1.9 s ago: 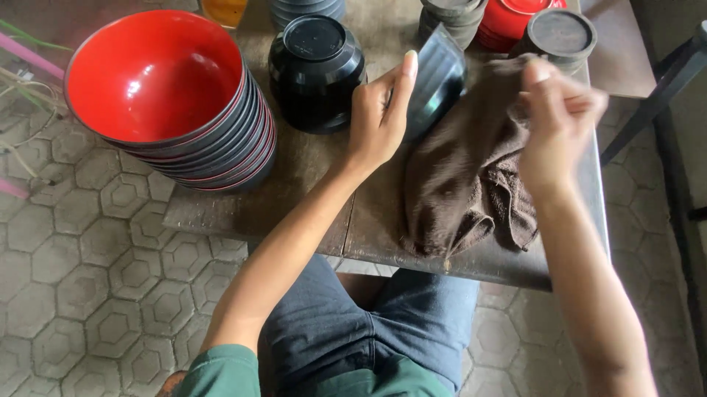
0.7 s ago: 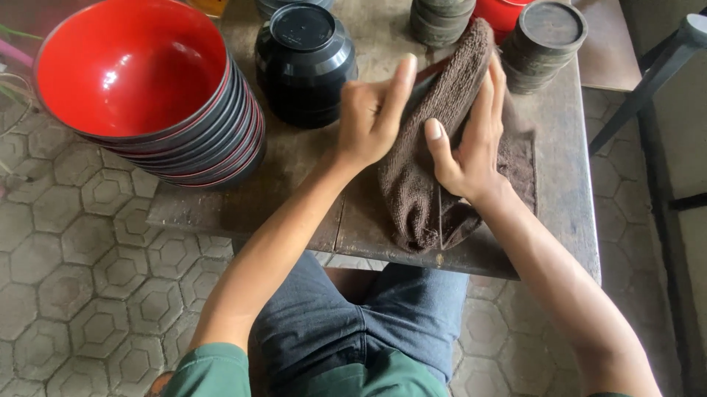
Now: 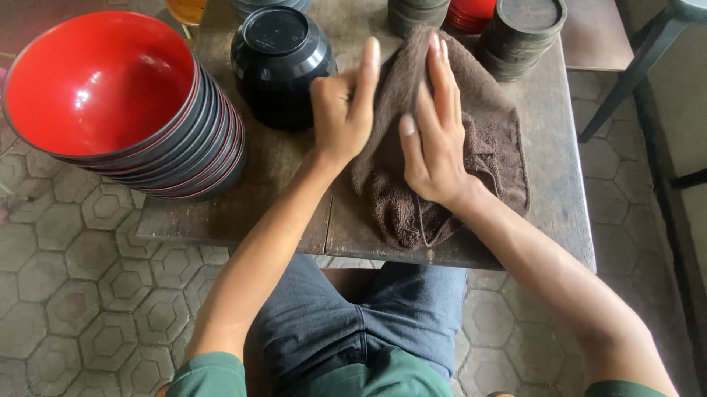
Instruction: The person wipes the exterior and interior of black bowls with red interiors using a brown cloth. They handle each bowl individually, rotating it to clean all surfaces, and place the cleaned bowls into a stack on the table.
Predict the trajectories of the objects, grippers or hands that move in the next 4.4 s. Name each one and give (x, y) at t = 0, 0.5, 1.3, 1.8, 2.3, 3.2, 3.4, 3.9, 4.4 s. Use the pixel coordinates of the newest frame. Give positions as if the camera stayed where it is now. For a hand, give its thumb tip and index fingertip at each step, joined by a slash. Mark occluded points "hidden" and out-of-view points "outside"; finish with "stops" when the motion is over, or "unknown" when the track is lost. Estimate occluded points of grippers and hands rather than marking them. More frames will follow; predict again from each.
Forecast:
black bowl with red interior: (387, 77) (384, 68) (396, 70) (397, 77) (393, 90) (390, 87) (386, 98) (398, 106) (398, 82)
left hand: (376, 57)/(364, 111) (361, 50)/(349, 106) (394, 75)/(389, 106) (377, 62)/(368, 109) (378, 68)/(359, 120) (366, 55)/(337, 105) (376, 61)/(337, 110) (394, 77)/(360, 124) (352, 42)/(316, 96)
right hand: (409, 118)/(414, 61) (405, 121)/(432, 53) (471, 71)/(473, 79) (468, 53)/(447, 67) (416, 138)/(426, 96) (424, 124)/(449, 69) (421, 111)/(422, 141) (442, 118)/(460, 76) (460, 115)/(486, 68)

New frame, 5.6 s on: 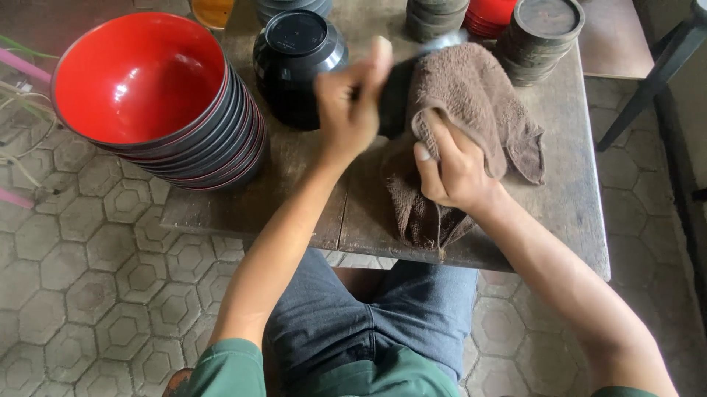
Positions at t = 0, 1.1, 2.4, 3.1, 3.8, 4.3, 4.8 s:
black bowl with red interior: (402, 86) (398, 62) (429, 86) (405, 86) (392, 92) (391, 70) (384, 65)
brown cloth: (458, 127) (458, 133) (467, 143) (457, 128) (448, 132) (449, 133) (443, 141)
left hand: (382, 62)/(371, 102) (333, 24)/(317, 77) (367, 37)/(357, 91) (352, 45)/(336, 97) (352, 43)/(343, 103) (315, 23)/(326, 81) (299, 22)/(328, 54)
right hand: (421, 147)/(426, 107) (436, 142)/(434, 107) (520, 85)/(518, 34) (462, 110)/(478, 65) (427, 150)/(426, 114) (436, 147)/(433, 116) (443, 133)/(446, 106)

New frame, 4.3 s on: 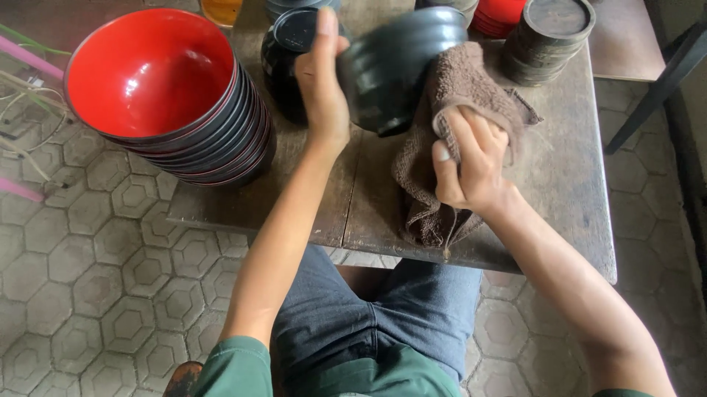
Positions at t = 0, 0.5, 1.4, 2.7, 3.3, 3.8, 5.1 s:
black bowl with red interior: (398, 68) (391, 63) (396, 68) (431, 64) (403, 44) (403, 44) (423, 87)
brown cloth: (455, 132) (449, 140) (461, 136) (468, 142) (454, 136) (449, 130) (451, 136)
left hand: (323, 20)/(333, 78) (307, 20)/(336, 51) (332, 27)/(367, 37) (358, 46)/(392, 33) (339, 34)/(392, 14) (351, 28)/(421, 17) (407, 75)/(390, 121)
right hand: (442, 146)/(439, 115) (449, 132)/(452, 105) (454, 151)/(458, 152) (489, 106)/(506, 95) (436, 123)/(432, 113) (429, 132)/(433, 106) (481, 104)/(477, 57)

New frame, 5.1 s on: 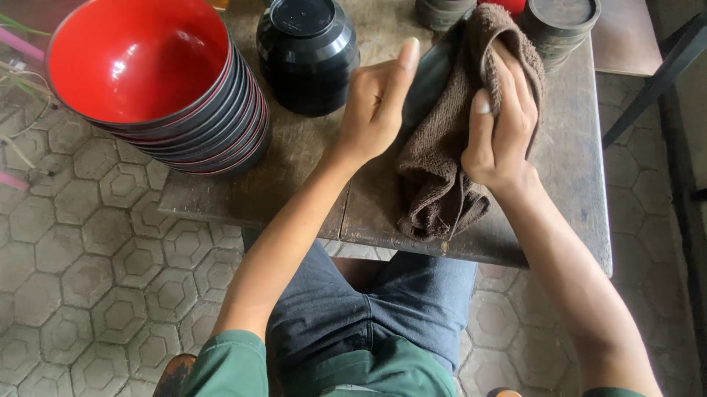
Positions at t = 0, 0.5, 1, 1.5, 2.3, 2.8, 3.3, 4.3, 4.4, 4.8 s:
black bowl with red interior: (429, 75) (424, 68) (426, 66) (422, 88) (377, 42) (371, 39) (417, 25) (410, 47) (416, 49) (402, 62)
brown cloth: (455, 127) (457, 128) (468, 130) (475, 144) (444, 130) (435, 132) (441, 127) stops
left hand: (413, 61)/(393, 110) (405, 46)/(369, 103) (381, 28)/(346, 90) (376, 34)/(356, 99) (303, 7)/outside (295, 14)/outside (400, 48)/(379, 71) (428, 90)/(395, 120) (428, 93)/(406, 120) (399, 31)/(407, 24)
right hand: (488, 94)/(485, 44) (492, 102)/(485, 56) (508, 116)/(525, 64) (508, 122)/(510, 93) (430, 129)/(435, 136) (409, 141)/(409, 148) (428, 129)/(424, 98) (446, 114)/(439, 79) (456, 104)/(453, 64) (470, 100)/(464, 57)

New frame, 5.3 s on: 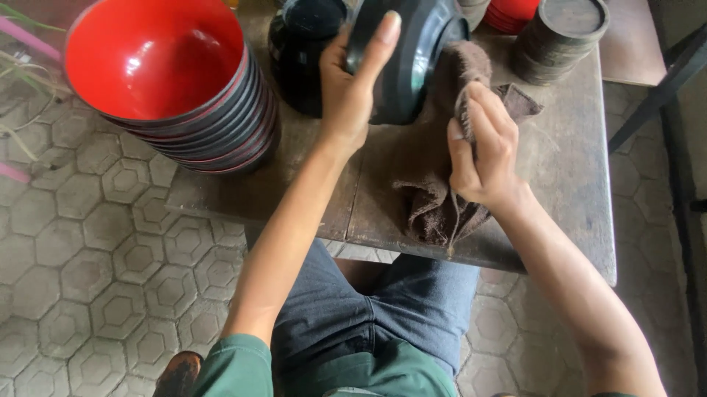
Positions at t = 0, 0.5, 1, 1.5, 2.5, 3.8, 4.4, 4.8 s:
black bowl with red interior: (404, 55) (404, 48) (424, 69) (407, 47) (410, 45) (397, 34) (432, 67) (442, 84)
brown cloth: (440, 149) (441, 146) (449, 146) (448, 152) (442, 146) (444, 154) (453, 156) (456, 175)
left hand: (389, 30)/(396, 33) (385, 26)/(390, 24) (422, 58)/(391, 91) (345, 9)/outside (377, 22)/(389, 19) (367, 15)/(373, 34) (458, 97)/(434, 120) (447, 135)/(444, 106)
right hand: (460, 119)/(464, 131) (466, 113)/(470, 115) (479, 120)/(480, 92) (483, 119)/(484, 111) (460, 120)/(470, 130) (467, 110)/(462, 111) (476, 82)/(468, 68) (493, 99)/(492, 82)

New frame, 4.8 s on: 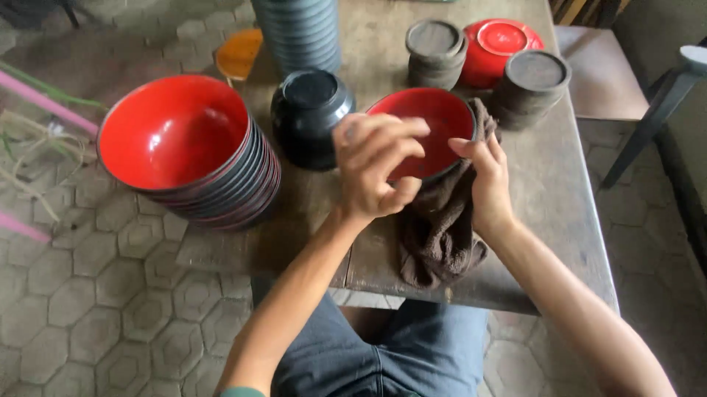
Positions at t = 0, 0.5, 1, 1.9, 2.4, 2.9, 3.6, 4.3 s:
black bowl with red interior: (422, 135) (422, 105) (433, 117) (449, 124) (446, 122) (468, 120) (430, 117) (418, 109)
brown cloth: (444, 215) (455, 201) (437, 193) (421, 209) (414, 211) (425, 205) (433, 208) (424, 213)
left hand: (420, 185)/(420, 157) (366, 97)/(367, 79) (399, 148)/(401, 85) (407, 136)/(412, 86) (403, 119)/(406, 81) (402, 131)/(423, 103) (374, 102)/(403, 106) (354, 99)/(394, 91)
right hand: (469, 145)/(468, 130) (518, 117)/(523, 102) (402, 176)/(393, 142) (438, 165)/(410, 156) (383, 196)/(391, 147) (447, 174)/(426, 132) (408, 202)/(400, 156) (406, 198)/(395, 138)

